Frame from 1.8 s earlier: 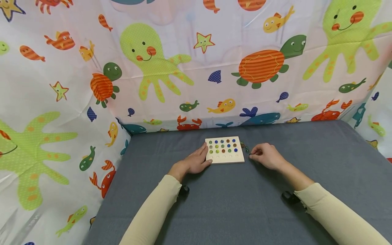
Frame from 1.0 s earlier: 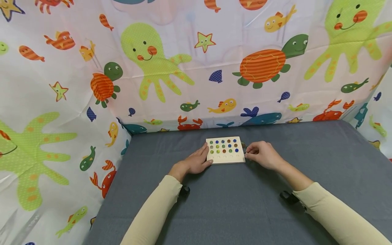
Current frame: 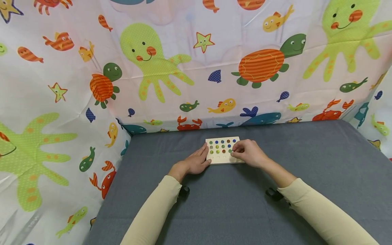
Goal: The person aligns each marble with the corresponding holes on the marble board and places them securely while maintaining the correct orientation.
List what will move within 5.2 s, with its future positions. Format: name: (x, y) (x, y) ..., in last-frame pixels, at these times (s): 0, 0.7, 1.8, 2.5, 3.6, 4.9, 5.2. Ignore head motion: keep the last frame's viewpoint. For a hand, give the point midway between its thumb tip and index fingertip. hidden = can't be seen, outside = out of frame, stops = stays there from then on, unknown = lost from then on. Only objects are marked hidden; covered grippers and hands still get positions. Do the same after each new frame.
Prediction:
blue glass marble: (232, 152) (223, 151) (214, 155) stops
right hand: (233, 153) (224, 152) (215, 154) (214, 156) (217, 160) (236, 161) (242, 159)

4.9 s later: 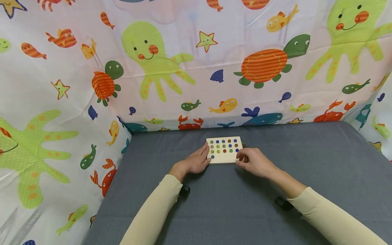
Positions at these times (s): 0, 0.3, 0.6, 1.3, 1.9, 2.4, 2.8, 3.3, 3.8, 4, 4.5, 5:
right hand: (237, 161) (244, 159) (249, 157) (256, 153) (252, 151) (250, 151) (250, 151) (250, 151) (252, 152) (253, 152) (251, 151) (246, 149)

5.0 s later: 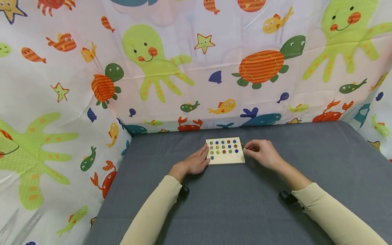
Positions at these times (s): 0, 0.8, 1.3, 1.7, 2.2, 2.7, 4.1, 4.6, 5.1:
teal glass marble: (244, 149) (237, 149) (233, 149) (230, 149) (227, 150) (224, 150) (219, 155) stops
right hand: (245, 149) (238, 150) (234, 150) (231, 151) (228, 151) (225, 152) (220, 156) stops

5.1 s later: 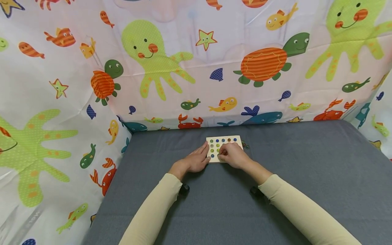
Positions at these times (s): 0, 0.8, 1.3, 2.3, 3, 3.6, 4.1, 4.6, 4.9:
right hand: (220, 155) (223, 155) (229, 156) (245, 154) (249, 148) stops

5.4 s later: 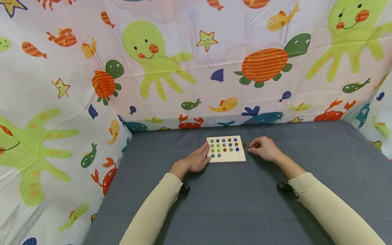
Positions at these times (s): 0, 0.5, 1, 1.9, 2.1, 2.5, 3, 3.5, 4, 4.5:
green glass marble: (249, 148) (250, 150) (251, 149) (244, 150) (243, 150) (241, 151) (238, 150) (235, 151) (232, 152) (230, 153)
right hand: (249, 149) (252, 150) (252, 150) (245, 150) (243, 150) (242, 151) (239, 151) (236, 151) (233, 152) (231, 153)

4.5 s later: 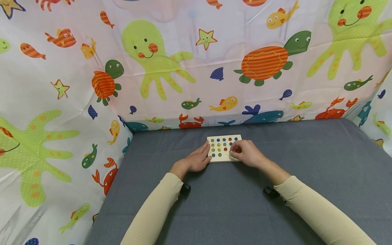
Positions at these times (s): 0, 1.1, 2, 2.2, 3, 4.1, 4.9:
right hand: (231, 152) (227, 154) (228, 154) (231, 153) (247, 147) stops

